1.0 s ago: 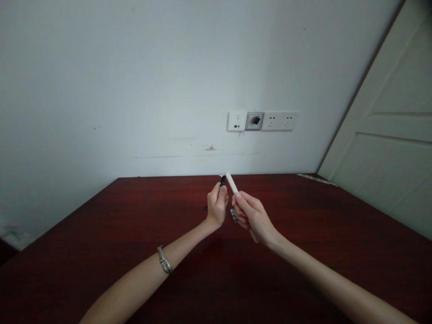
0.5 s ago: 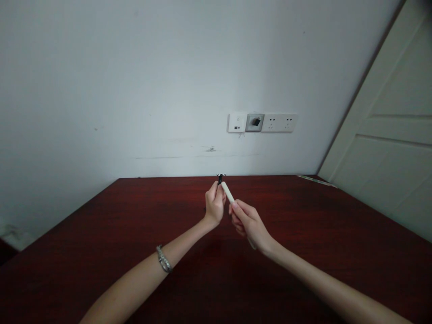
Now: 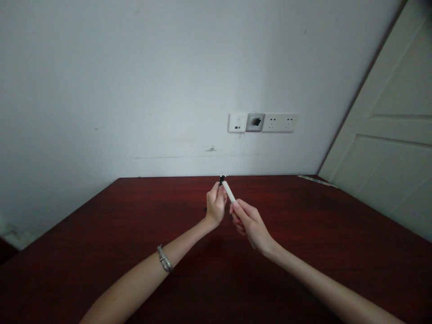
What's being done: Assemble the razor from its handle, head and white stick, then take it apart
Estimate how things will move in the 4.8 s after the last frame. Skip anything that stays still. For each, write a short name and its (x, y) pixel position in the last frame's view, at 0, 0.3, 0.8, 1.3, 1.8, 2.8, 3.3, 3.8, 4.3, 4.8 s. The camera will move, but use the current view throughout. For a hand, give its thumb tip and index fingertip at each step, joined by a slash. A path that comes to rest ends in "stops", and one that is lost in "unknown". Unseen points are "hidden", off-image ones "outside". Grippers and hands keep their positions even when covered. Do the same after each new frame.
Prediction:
white stick-shaped brush: (232, 199) (234, 193) (235, 188) (234, 188) (231, 189) (228, 191) (231, 193) (231, 191) (230, 188) (230, 187)
right hand: (235, 201)/(234, 213) (235, 197)/(234, 209) (235, 194)/(234, 204) (234, 192)/(234, 203) (232, 194)/(231, 205) (228, 194)/(228, 205) (231, 196)/(230, 207) (230, 195)/(229, 206) stops

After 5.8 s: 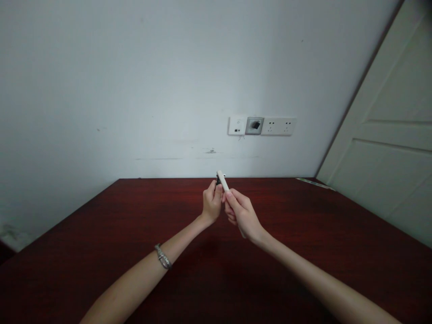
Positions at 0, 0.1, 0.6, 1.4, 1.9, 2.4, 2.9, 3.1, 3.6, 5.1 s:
black razor handle: (218, 180) (217, 182) (219, 178) (216, 180) (215, 181) (219, 178) (216, 181) (217, 180) (215, 182) (221, 190)
white stick-shaped brush: (226, 188) (225, 193) (223, 196) (225, 191) (225, 193) (223, 193) (228, 184) (220, 196) (223, 192) (242, 183)
right hand: (227, 194)/(226, 205) (226, 196)/(225, 207) (224, 199)/(223, 210) (226, 193)/(224, 204) (226, 196)/(224, 207) (224, 196)/(222, 208) (227, 192)/(226, 203) (223, 197)/(222, 209) (225, 196)/(223, 207) (246, 182)/(245, 186)

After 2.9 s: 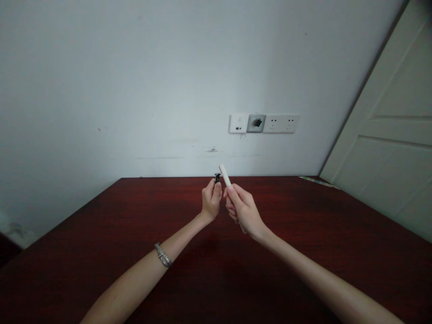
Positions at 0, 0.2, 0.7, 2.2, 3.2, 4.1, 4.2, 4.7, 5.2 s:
black razor handle: (217, 179) (217, 178) (215, 180) (221, 188) (218, 186) (215, 179) (217, 182) stops
white stick-shaped brush: (228, 183) (220, 195) (223, 191) (243, 181) (230, 179) (245, 175) (241, 173) stops
left hand: (220, 183)/(220, 192) (220, 183)/(219, 193) (220, 183)/(220, 191) (223, 192)/(222, 197) (220, 190)/(222, 194) (216, 185)/(219, 192) (218, 186)/(220, 193) stops
right hand: (227, 190)/(226, 202) (223, 196)/(222, 208) (225, 194)/(224, 206) (246, 180)/(245, 184) (234, 179)/(235, 182) (246, 174)/(245, 178) stops

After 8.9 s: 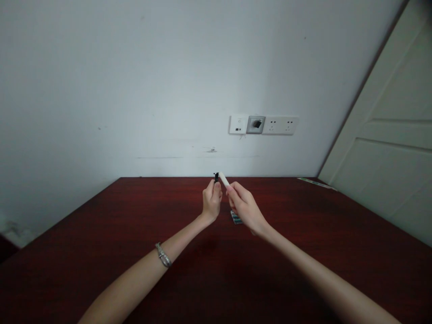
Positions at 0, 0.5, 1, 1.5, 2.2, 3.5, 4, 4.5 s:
black razor handle: (217, 178) (215, 177) (219, 180) (217, 177) (217, 178) (220, 185) (222, 187) (225, 191)
white stick-shaped brush: (227, 184) (227, 183) (230, 181) (226, 182) (227, 183) (243, 179) (251, 178) (242, 185)
left hand: (218, 182)/(219, 191) (218, 181)/(219, 190) (221, 184)/(222, 192) (220, 182)/(220, 190) (221, 182)/(220, 190) (222, 189)/(221, 194) (225, 190)/(224, 196) (228, 193)/(227, 198)
right hand: (228, 187)/(229, 197) (227, 188)/(228, 195) (230, 182)/(232, 193) (227, 183)/(229, 195) (224, 186)/(226, 198) (244, 168)/(256, 187) (253, 168)/(264, 185) (244, 173)/(256, 191)

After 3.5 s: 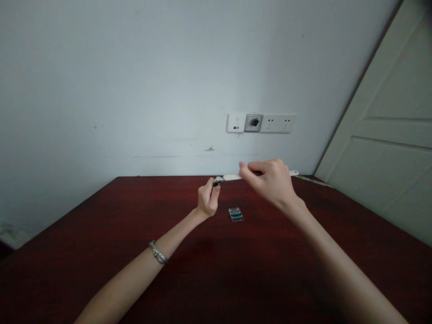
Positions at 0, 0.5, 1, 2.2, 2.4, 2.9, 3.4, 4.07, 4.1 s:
black razor handle: (217, 184) (219, 185) (222, 189) (211, 174) (209, 172) (211, 175) stops
white stick-shaped brush: (240, 176) (247, 176) (238, 183) (230, 172) (235, 171) (238, 170) (231, 171) (226, 179) (225, 179)
left hand: (219, 187)/(218, 192) (222, 189)/(220, 194) (225, 192)/(224, 196) (215, 177)/(215, 187) (214, 177)/(214, 188) (214, 178)/(215, 190) stops
right hand: (240, 165)/(252, 185) (249, 166)/(260, 183) (240, 171)/(252, 189) (232, 172)/(241, 178) (235, 172)/(241, 179) (238, 171)/(243, 177) (232, 172)/(237, 179) (225, 178)/(223, 186) (225, 179)/(223, 187)

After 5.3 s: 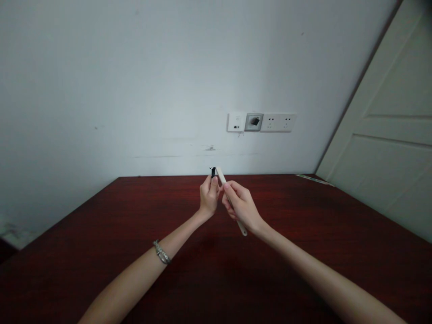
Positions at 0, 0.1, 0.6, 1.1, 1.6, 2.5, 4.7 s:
white stick-shaped brush: (224, 182) (225, 176) (224, 176) (223, 175) (222, 181) (218, 189) (226, 175)
right hand: (224, 183)/(222, 191) (225, 178)/(223, 187) (224, 180)/(222, 189) (223, 181)/(222, 190) (222, 184)/(219, 192) (220, 189)/(218, 200) (228, 176)/(231, 182)

